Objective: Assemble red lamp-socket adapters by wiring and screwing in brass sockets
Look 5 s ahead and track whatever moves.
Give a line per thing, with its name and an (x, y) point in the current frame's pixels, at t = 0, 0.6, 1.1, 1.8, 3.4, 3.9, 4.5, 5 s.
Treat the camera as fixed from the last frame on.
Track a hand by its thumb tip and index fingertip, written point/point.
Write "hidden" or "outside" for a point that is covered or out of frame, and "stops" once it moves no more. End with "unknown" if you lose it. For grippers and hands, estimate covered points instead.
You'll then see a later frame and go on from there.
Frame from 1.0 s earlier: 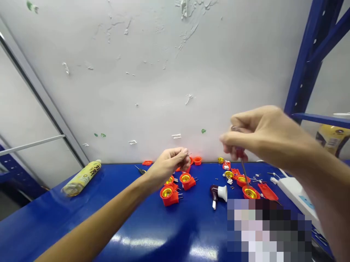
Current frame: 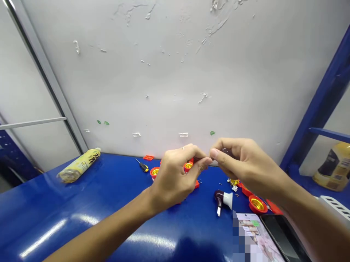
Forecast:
red lamp socket with brass insert: (155, 172) (155, 172) (155, 172) (155, 172) (155, 172) (155, 172) (157, 175) (173, 189)
small bent wire piece: (211, 158) (205, 156) (206, 158) (210, 167) hidden hidden hidden hidden
left hand: (209, 159)/(208, 167) (203, 158)/(205, 163) (204, 160)/(208, 161) (207, 169)/(211, 176) unknown
right hand: (203, 156)/(213, 165) (203, 152)/(207, 163) (204, 154)/(211, 166) (217, 166)/(209, 169) unknown

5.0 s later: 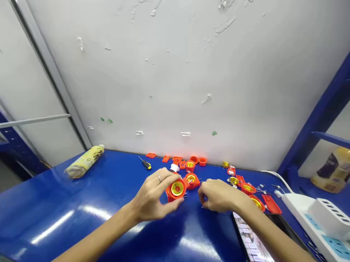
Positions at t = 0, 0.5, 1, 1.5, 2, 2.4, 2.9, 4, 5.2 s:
red-handled screwdriver: hidden hidden (205, 211) (201, 219) (206, 221) (205, 221) (208, 227) (203, 227) (203, 229)
red lamp socket with brass insert: (177, 188) (189, 209) (192, 237) (199, 244) (201, 241) (200, 242) (198, 244) (196, 241) (194, 237)
left hand: (180, 194)/(181, 179) (195, 217)/(194, 201) (200, 251)/(203, 218) (201, 261)/(204, 241) (202, 256)/(204, 240) (203, 261)/(208, 242) (199, 260)/(213, 236) (201, 255)/(207, 238) (200, 248)/(203, 236)
right hand: (202, 205)/(205, 203) (202, 205)/(208, 202) (207, 190)/(212, 210) (196, 214)/(200, 224) (203, 211)/(200, 207) (205, 206)/(203, 213) (207, 214)/(205, 219) (212, 222)/(199, 219) (210, 223)/(200, 213)

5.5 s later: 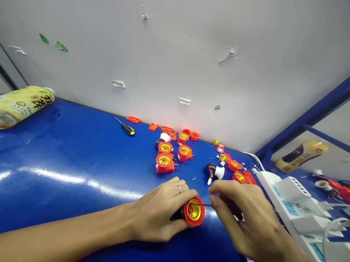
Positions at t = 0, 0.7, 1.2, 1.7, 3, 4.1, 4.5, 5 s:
red-handled screwdriver: (214, 206) (218, 204) (210, 214) (206, 218) (214, 213) (213, 211) (215, 211) (211, 204)
left hand: (192, 218)/(197, 206) (189, 217)/(198, 205) (190, 218)/(194, 213) (187, 215)/(201, 205) (188, 219)/(196, 212) (189, 217)/(201, 204) stops
right hand: (218, 202)/(211, 195) (232, 203)/(220, 194) (214, 203)/(205, 207) (211, 227)/(203, 221) (219, 208)/(210, 192) (220, 208)/(215, 203) (220, 205)/(216, 202) (223, 201)/(214, 201)

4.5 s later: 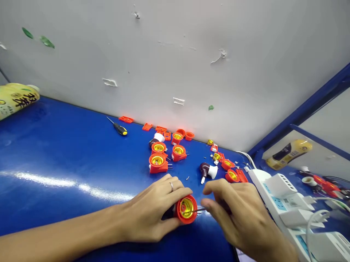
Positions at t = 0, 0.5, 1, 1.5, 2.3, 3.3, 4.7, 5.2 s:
red-handled screwdriver: (205, 209) (202, 202) (214, 205) (206, 197) (206, 199) (202, 201) (248, 150) hidden
red lamp socket with brass insert: (187, 209) (187, 208) (187, 207) (187, 208) (186, 209) (186, 208) (178, 182) (178, 181)
left hand: (182, 214)/(193, 201) (181, 212)/(193, 201) (183, 213)/(194, 198) (184, 214)/(193, 200) (181, 214)/(192, 201) (183, 213)/(194, 197) (178, 188)/(179, 169) (178, 188)/(180, 169)
right hand: (210, 202)/(207, 201) (213, 199)/(205, 199) (216, 198)/(214, 200) (209, 191)/(205, 196) (208, 195)/(203, 200) (208, 200)/(205, 205) (240, 151)/(244, 149) (233, 162)/(235, 157)

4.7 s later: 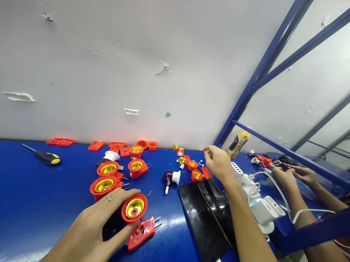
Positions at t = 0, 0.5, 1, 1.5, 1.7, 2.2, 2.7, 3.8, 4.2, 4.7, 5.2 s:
red-handled screwdriver: (207, 151) hidden hidden hidden hidden hidden hidden (176, 191) (182, 189) (157, 211) (148, 219)
red lamp socket with brass insert: (135, 208) (135, 207) (136, 209) (135, 210) (135, 211) (131, 206) (132, 210) (141, 227) (141, 221) (142, 231) (141, 232)
red adapter base with plug prongs: (142, 233) (142, 233) (142, 233) (142, 233) (142, 233) (140, 243) (138, 248) (145, 239) (146, 239) (145, 242) (145, 242)
left hand: (135, 216)/(136, 192) (136, 216)/(137, 192) (133, 215)/(141, 196) (130, 221)/(139, 197) (130, 222)/(139, 199) (130, 217)/(135, 195) (130, 222)/(136, 198) (140, 239)/(146, 212) (141, 237)/(147, 207) (142, 249)/(145, 214) (144, 248)/(145, 215)
right hand: (200, 153)/(203, 150) (198, 165)/(200, 159) (196, 169)/(198, 164) (194, 170)/(197, 167) (198, 165)/(202, 165) (142, 235)/(140, 245) (137, 242)/(143, 252) (168, 190)/(160, 180) (195, 173)/(178, 178) (173, 203)/(156, 207) (154, 215)/(144, 219)

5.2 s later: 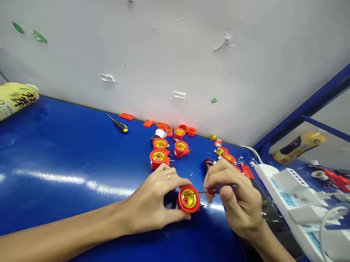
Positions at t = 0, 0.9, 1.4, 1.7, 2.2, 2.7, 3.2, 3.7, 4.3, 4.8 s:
red-handled screwdriver: (212, 191) (207, 172) (207, 174) (207, 178) (200, 185) (196, 183) (203, 187) (206, 187) (208, 189) (203, 190)
red lamp socket with brass insert: (189, 199) (188, 187) (189, 190) (189, 195) (188, 202) stops
left hand: (190, 213)/(193, 187) (193, 192)/(195, 189) (192, 197)/(191, 185) (188, 205)/(190, 192) (186, 211)/(187, 203) (186, 209)/(184, 206) (186, 212)/(184, 206) stops
right hand: (221, 189)/(205, 190) (213, 159)/(206, 147) (213, 164)/(205, 149) (212, 171)/(204, 154) (205, 187)/(201, 167) (207, 176)/(196, 164) (211, 180)/(194, 168) (211, 181)/(210, 167) (213, 185)/(208, 169) (205, 185)/(203, 170)

